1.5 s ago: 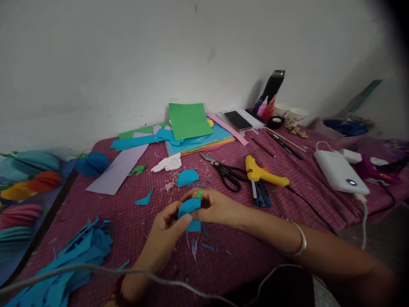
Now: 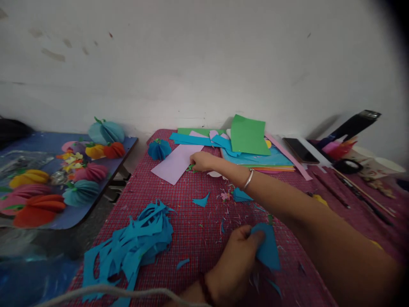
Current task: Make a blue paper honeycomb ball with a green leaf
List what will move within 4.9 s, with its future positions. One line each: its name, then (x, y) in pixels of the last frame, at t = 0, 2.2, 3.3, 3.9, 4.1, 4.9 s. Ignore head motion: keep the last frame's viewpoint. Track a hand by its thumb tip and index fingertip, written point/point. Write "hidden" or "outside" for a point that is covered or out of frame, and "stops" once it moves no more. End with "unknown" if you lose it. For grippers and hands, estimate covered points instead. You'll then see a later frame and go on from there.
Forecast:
blue paper semicircle with green stem: (267, 245) (253, 221) (272, 235) (270, 235) (273, 236) (280, 239)
green paper leaf: (190, 167) (277, 239) stops
yellow hot glue gun: (320, 200) (364, 220) (333, 250) (329, 248) (327, 248) (349, 258)
left hand: (269, 233)/(270, 240) (262, 218)/(258, 212) (277, 225)/(264, 225) (275, 225)/(263, 224) (281, 226)/(265, 224) (292, 230)/(267, 223)
right hand: (189, 165)/(189, 159) (365, 231)/(348, 225) (334, 259)/(306, 253) (328, 259)/(306, 254) (326, 258)/(303, 251) (341, 269)/(326, 259)

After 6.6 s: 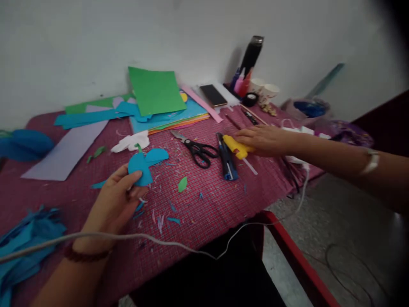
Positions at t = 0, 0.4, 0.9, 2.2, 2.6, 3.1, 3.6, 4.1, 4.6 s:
blue paper semicircle with green stem: (140, 170) (135, 172) (144, 177) (154, 188) (155, 189) stops
green paper leaf: (183, 184) (183, 185) (178, 170) (170, 163) (170, 166) stops
left hand: (145, 172)/(135, 174) (140, 171)/(132, 176) (150, 176)/(145, 173) (164, 178)/(161, 179) stops
right hand: (229, 145)/(226, 146) (187, 182)/(184, 179) (175, 174)/(179, 173) (168, 164)/(170, 163) (168, 167)/(168, 168) (167, 169)/(167, 170) stops

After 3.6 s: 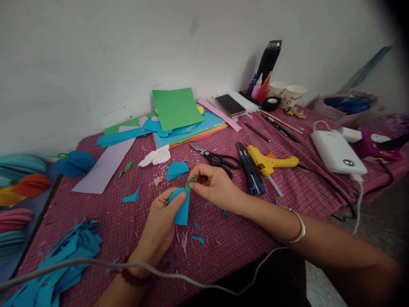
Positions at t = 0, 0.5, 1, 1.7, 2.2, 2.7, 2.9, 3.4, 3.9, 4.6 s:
blue paper semicircle with green stem: (180, 206) (181, 206) (182, 208) (181, 206) (182, 204) (187, 204) (190, 199) (187, 196) (189, 193) (183, 190)
green paper leaf: (191, 181) (192, 181) (191, 182) (186, 180) (191, 182) (195, 180) (197, 176) (193, 176) (198, 176) (177, 172)
left hand: (189, 192)/(185, 194) (188, 192)/(185, 195) (189, 193)/(186, 196) (187, 191)/(183, 194) (186, 196)/(188, 200) (187, 197)/(186, 196) (189, 198)/(187, 204) (187, 197)/(184, 208) (187, 204)/(191, 210) (185, 193)/(184, 196)
right hand: (191, 184)/(191, 185) (191, 184)/(190, 185) (191, 186)/(189, 187) (195, 173)/(195, 167) (190, 196)/(191, 191) (195, 191)/(193, 192) (196, 188)/(196, 187) (192, 185)/(197, 179) (193, 185)/(195, 184) (193, 185)/(179, 181)

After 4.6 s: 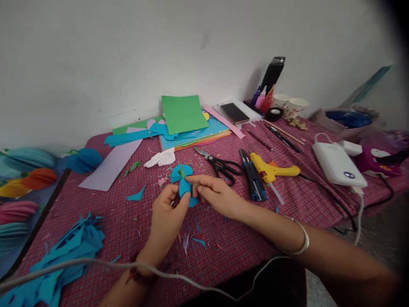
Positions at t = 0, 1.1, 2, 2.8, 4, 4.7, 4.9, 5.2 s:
blue paper semicircle with green stem: (187, 191) (188, 200) (192, 202) (176, 191) (210, 202) stops
green paper leaf: (182, 173) (175, 184) (165, 186) (162, 170) (215, 180) stops
stack of blue paper semicircles: (180, 171) (180, 171) (180, 171) (180, 171) (182, 173) (187, 166) (207, 176) (212, 183)
left hand: (189, 194)/(188, 197) (184, 186)/(179, 197) (176, 188)/(177, 198) (179, 186)/(175, 188) (168, 181)/(180, 172) (186, 167)/(187, 171) (208, 179)/(205, 186) (218, 194)/(213, 192)
right hand: (197, 187)/(184, 182) (194, 205)/(185, 204) (193, 188)/(186, 207) (209, 184)/(210, 190) (217, 184)/(219, 191) (220, 171)/(215, 171) (214, 177)/(211, 177) (213, 183)/(215, 182)

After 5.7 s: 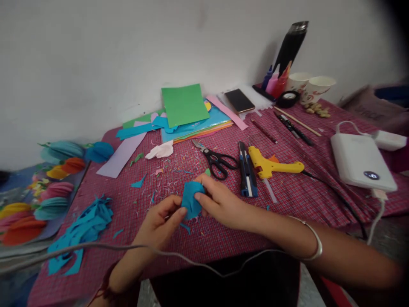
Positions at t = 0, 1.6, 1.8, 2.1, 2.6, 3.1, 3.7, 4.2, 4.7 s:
stack of blue paper semicircles: (192, 199) (179, 230) (162, 214) (172, 182) (174, 192) stops
left hand: (188, 209)/(190, 213) (170, 246)/(170, 250) (154, 233)/(159, 227) (175, 197)/(174, 202) (174, 206)/(174, 195) (176, 208)/(173, 183) (176, 205)/(172, 175) (174, 202)/(170, 175) (178, 209)/(181, 188)
right hand: (197, 195)/(196, 195) (185, 225)/(186, 229) (210, 249)/(203, 256) (217, 232)/(216, 234) (216, 207)/(214, 211) (211, 211)/(214, 203) (209, 204)/(211, 201) stops

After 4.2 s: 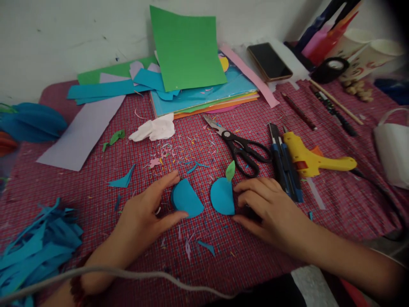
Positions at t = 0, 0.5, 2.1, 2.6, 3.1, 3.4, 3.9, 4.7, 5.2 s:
stack of blue paper semicircles: (187, 199) (187, 199) (187, 199) (183, 206) (182, 207) (182, 207) (184, 210) (180, 214) (188, 234)
single blue paper semicircle: hidden hidden (191, 225) (133, 210) (155, 229) (150, 218) (156, 214) (156, 227) (156, 220)
left hand: (184, 209)/(176, 170) (190, 219)/(193, 188) (152, 213)/(162, 216) (137, 188)/(129, 200) (164, 210)/(158, 222) (156, 197)/(144, 213) (157, 201)/(150, 212) (162, 211)/(153, 225) (164, 210)/(153, 220)
right hand: (236, 213)/(240, 209) (235, 211)/(240, 208) (186, 220)/(203, 224) (197, 212)/(173, 194) unknown

